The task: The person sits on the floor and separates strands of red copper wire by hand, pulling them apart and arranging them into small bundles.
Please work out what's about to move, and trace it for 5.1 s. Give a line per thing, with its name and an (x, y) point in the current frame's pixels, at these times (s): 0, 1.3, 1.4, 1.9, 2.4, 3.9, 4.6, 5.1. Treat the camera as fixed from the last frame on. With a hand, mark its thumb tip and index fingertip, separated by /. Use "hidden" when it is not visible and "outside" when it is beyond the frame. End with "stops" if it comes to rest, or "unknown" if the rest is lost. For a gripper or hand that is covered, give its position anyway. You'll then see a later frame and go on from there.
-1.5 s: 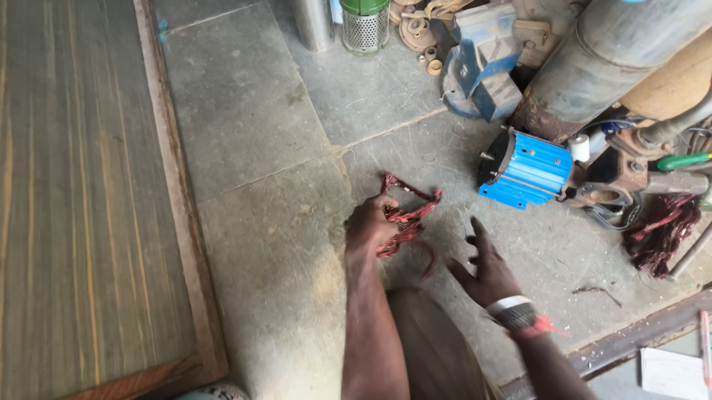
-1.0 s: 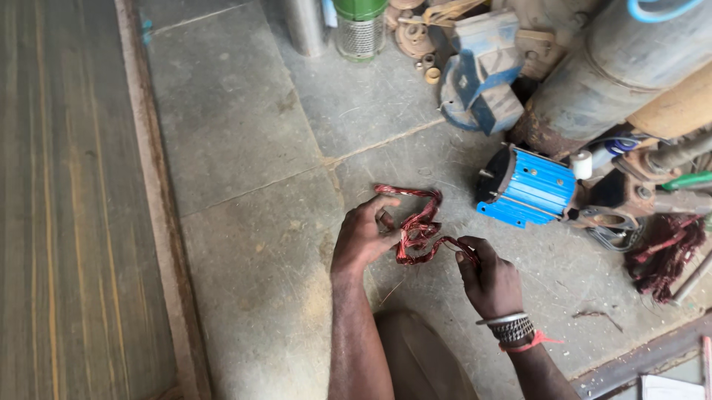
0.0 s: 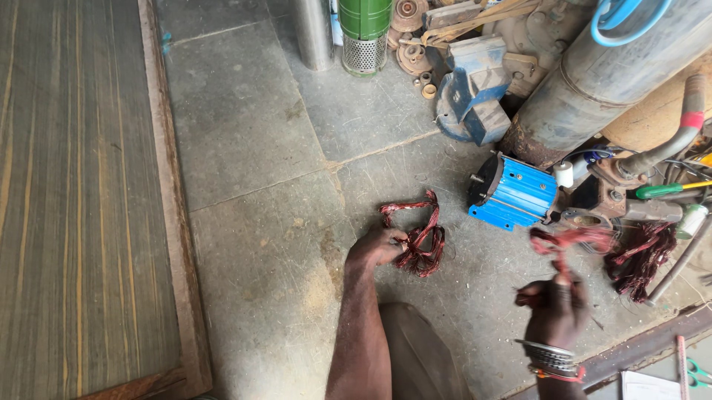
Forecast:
wavy red copper wire bundle: (560, 256) (465, 268) stops
long U-shaped red copper wire bundle: (403, 207) (408, 199) (402, 192) (380, 218) (402, 234) (390, 230) (372, 226) (373, 224)
red copper wire bundle with white sleeve: (424, 231) (437, 207) (444, 208) (510, 219) (577, 269) (580, 282) (480, 239) (514, 268)
left hand: (406, 249)/(403, 236) (404, 223)/(407, 216) (395, 213)/(400, 207) (360, 193)/(353, 181) (381, 207)/(370, 193) (371, 205)/(354, 196) (351, 202)/(337, 199) (349, 203)/(333, 197)
right hand: (563, 275)/(555, 264) (442, 237)/(441, 230) (441, 232)/(441, 221) (504, 229)/(506, 216) (562, 271)/(559, 262) (563, 282)/(566, 268) (492, 242)/(488, 227) (529, 271)/(550, 240)

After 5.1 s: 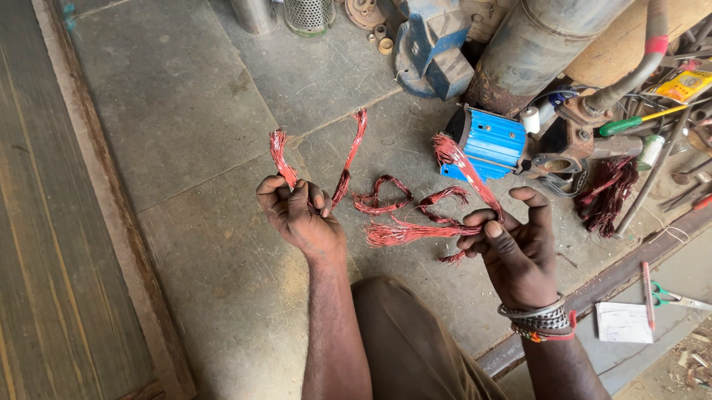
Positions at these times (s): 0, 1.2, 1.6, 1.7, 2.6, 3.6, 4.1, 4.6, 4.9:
wavy red copper wire bundle: (436, 207) (436, 207) (436, 207) (436, 207) (436, 207) (385, 180) (323, 137) stops
long U-shaped red copper wire bundle: (332, 202) (332, 205) (332, 204) (331, 204) (331, 202) (333, 201) (342, 200) (484, 232) (575, 300)
red copper wire bundle with white sleeve: (481, 227) (527, 207) (452, 210) (478, 199) (437, 186) (437, 186) (411, 188) (365, 202) (365, 202)
left hand: (302, 183)/(282, 179) (303, 182)/(286, 177) (302, 180)/(285, 176) (302, 180)/(285, 176) (307, 179)/(290, 177) (305, 178)/(290, 178) (312, 185)/(287, 179) (447, 199)/(427, 192) (563, 249)/(546, 227)
right hand: (495, 228)/(513, 194) (548, 210)/(559, 185) (471, 207)/(480, 183) (491, 200)/(504, 179) (473, 212)/(485, 193) (425, 217)/(431, 203) (409, 196)/(410, 184) (525, 207)/(508, 217) (644, 292)/(603, 284)

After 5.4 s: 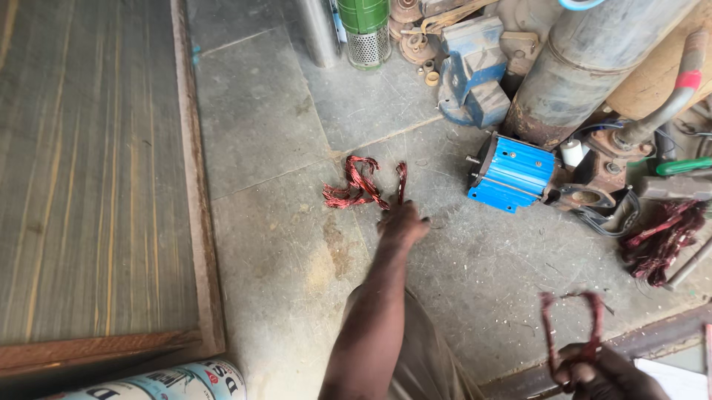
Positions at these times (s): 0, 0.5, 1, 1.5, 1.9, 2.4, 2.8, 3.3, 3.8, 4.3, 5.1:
wavy red copper wire bundle: (356, 173) (356, 173) (356, 173) (356, 173) (356, 173) (356, 173) (356, 173) (356, 173) (356, 173) (356, 173) (417, 193)
long U-shaped red copper wire bundle: (573, 350) (551, 356) (547, 363) (536, 359) (563, 375) (606, 358) (602, 361) (557, 381) (542, 394) (574, 384) (581, 379)
red copper wire bundle with white sleeve: (397, 200) (376, 179) (320, 203) (344, 192) (428, 189) (510, 214) (512, 216) (485, 270) (489, 294) stops
looped red copper wire bundle: (345, 197) (345, 197) (345, 197) (345, 197) (345, 197) (345, 197) (345, 197) (345, 197) (345, 197) (385, 204) (417, 212)
left hand: (429, 221)/(412, 213) (381, 190)/(373, 180) (316, 194)/(307, 183) (334, 184)/(330, 171) (416, 184)/(416, 160) (500, 221)/(502, 193) (505, 224)/(507, 202) (484, 265)/(492, 264) (456, 235)/(454, 218) (389, 232)/(373, 217) (407, 197)/(414, 197)
right hand: (578, 360)/(571, 353) (549, 378)/(548, 371) (528, 371)/(528, 366) (538, 373)/(536, 368) (581, 387)/(561, 373) (679, 358)/(641, 326) (669, 360)/(635, 326) (592, 368)/(567, 344) (586, 386)/(572, 360) (563, 364)/(558, 349) (557, 365)/(553, 352)

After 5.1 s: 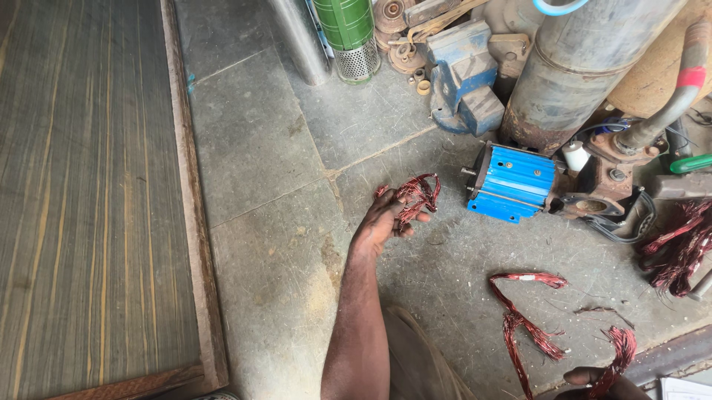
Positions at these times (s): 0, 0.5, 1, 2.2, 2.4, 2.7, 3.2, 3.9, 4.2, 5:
wavy red copper wire bundle: (414, 191) (389, 169) (379, 178) (392, 193) (391, 173) (385, 156) (409, 175) (418, 167) (427, 170) (422, 182)
looped red copper wire bundle: (407, 212) (388, 192) (413, 180) (428, 247) stops
left hand: (403, 196)/(412, 196) (373, 181)/(375, 167) (366, 180)/(371, 170) (401, 215)/(402, 209) (399, 192)/(402, 186) (399, 178)/(394, 166) (431, 195)/(398, 164) (436, 202)/(416, 166) (436, 197)/(425, 172) (409, 198)/(419, 183)
right hand: (574, 365)/(571, 351) (571, 366)/(568, 353) (567, 368)/(563, 354) (566, 372)/(562, 359) (566, 371)/(561, 358) (563, 370)/(559, 358) (558, 373)/(554, 361) stops

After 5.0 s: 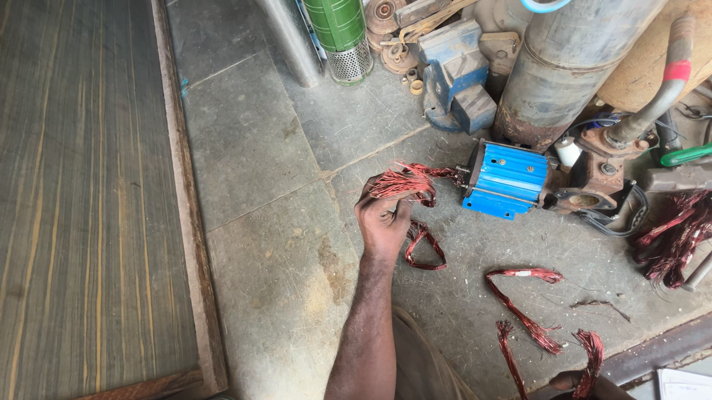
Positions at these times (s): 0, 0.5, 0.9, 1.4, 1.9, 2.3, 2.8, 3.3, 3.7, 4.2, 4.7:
wavy red copper wire bundle: (416, 181) (397, 174) (413, 186) stops
long U-shaped red copper wire bundle: (585, 380) (584, 382) outside outside (601, 390) (642, 383) (661, 381) (648, 381) (650, 382) (643, 362) (615, 296)
red copper wire bundle with white sleeve: (495, 288) (495, 288) (495, 288) (495, 288) (495, 288) (510, 281) (464, 248) (444, 241) (440, 241) (473, 241) (473, 241)
looped red copper wire bundle: (424, 247) (424, 247) (424, 247) (419, 255) (388, 199) (411, 201) stops
left hand: (404, 197)/(413, 182) (396, 189)/(392, 178) (409, 207)/(393, 189) (408, 248)/(411, 236) (433, 220)/(424, 202) (518, 263)/(528, 262) (478, 248)/(484, 235) (451, 242)/(452, 230) (442, 239)/(438, 214) (591, 302)/(616, 298) (612, 276)/(614, 273)
right hand: (553, 372)/(549, 362) (563, 377)/(558, 367) (576, 388)/(568, 377) (586, 395)/(569, 386) (639, 390)/(618, 362) (691, 385)/(665, 364) outside/(692, 334) outside/(686, 321) outside/(687, 319) outside/(696, 301) (626, 332)/(656, 308)

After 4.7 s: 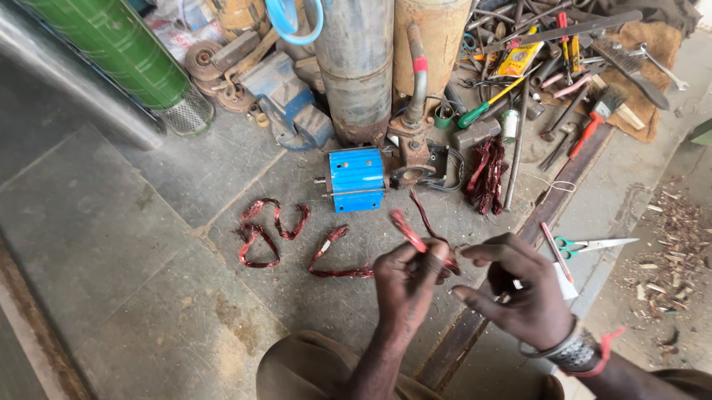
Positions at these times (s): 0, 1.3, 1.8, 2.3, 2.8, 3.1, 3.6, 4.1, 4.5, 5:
long U-shaped red copper wire bundle: (447, 262) (460, 285) (463, 289) (464, 290) (462, 293) (462, 301) (460, 305) (454, 314) (462, 302) (460, 312)
left hand: (438, 247)/(442, 243) (436, 262)/(439, 246) (426, 255)/(431, 243) (432, 264)/(436, 253) (407, 255)/(418, 243) (389, 245)/(412, 241) (462, 271)/(468, 266) (451, 261)/(465, 272) (470, 272)/(482, 285) (475, 286)/(483, 308)
right hand: (465, 288)/(475, 259) (485, 269)/(479, 251) (490, 267)/(482, 248) (489, 266)/(480, 247) (488, 272)/(478, 249) (483, 278)/(471, 253) (460, 305)/(453, 295) (479, 275)/(476, 254) (479, 277)/(476, 269) (489, 272)/(477, 266)

